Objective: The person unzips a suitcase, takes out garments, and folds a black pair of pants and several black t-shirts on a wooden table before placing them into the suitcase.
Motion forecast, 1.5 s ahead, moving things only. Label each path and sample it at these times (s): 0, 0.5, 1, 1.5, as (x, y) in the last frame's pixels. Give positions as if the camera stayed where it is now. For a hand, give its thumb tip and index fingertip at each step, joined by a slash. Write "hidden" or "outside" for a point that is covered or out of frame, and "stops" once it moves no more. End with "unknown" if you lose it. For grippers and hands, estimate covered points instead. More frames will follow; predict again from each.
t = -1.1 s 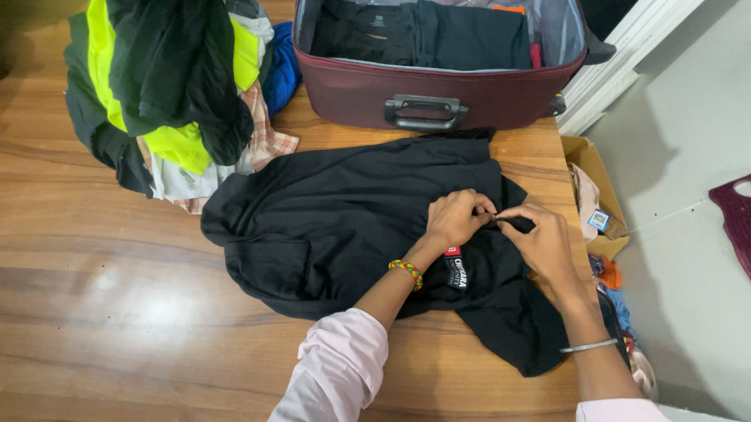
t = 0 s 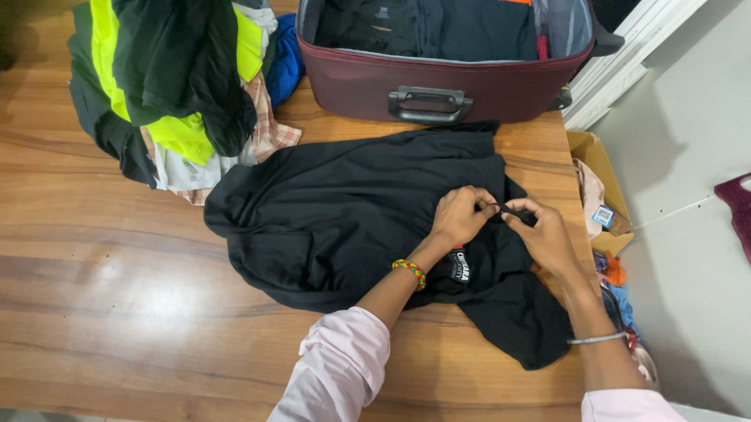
left hand: (495, 210)/(492, 207) (497, 209)/(494, 201) (496, 214)/(501, 203) (390, 312)/(384, 278)
right hand: (505, 218)/(505, 210) (508, 213)/(509, 201) (516, 210)/(526, 196) (534, 215)/(545, 188)

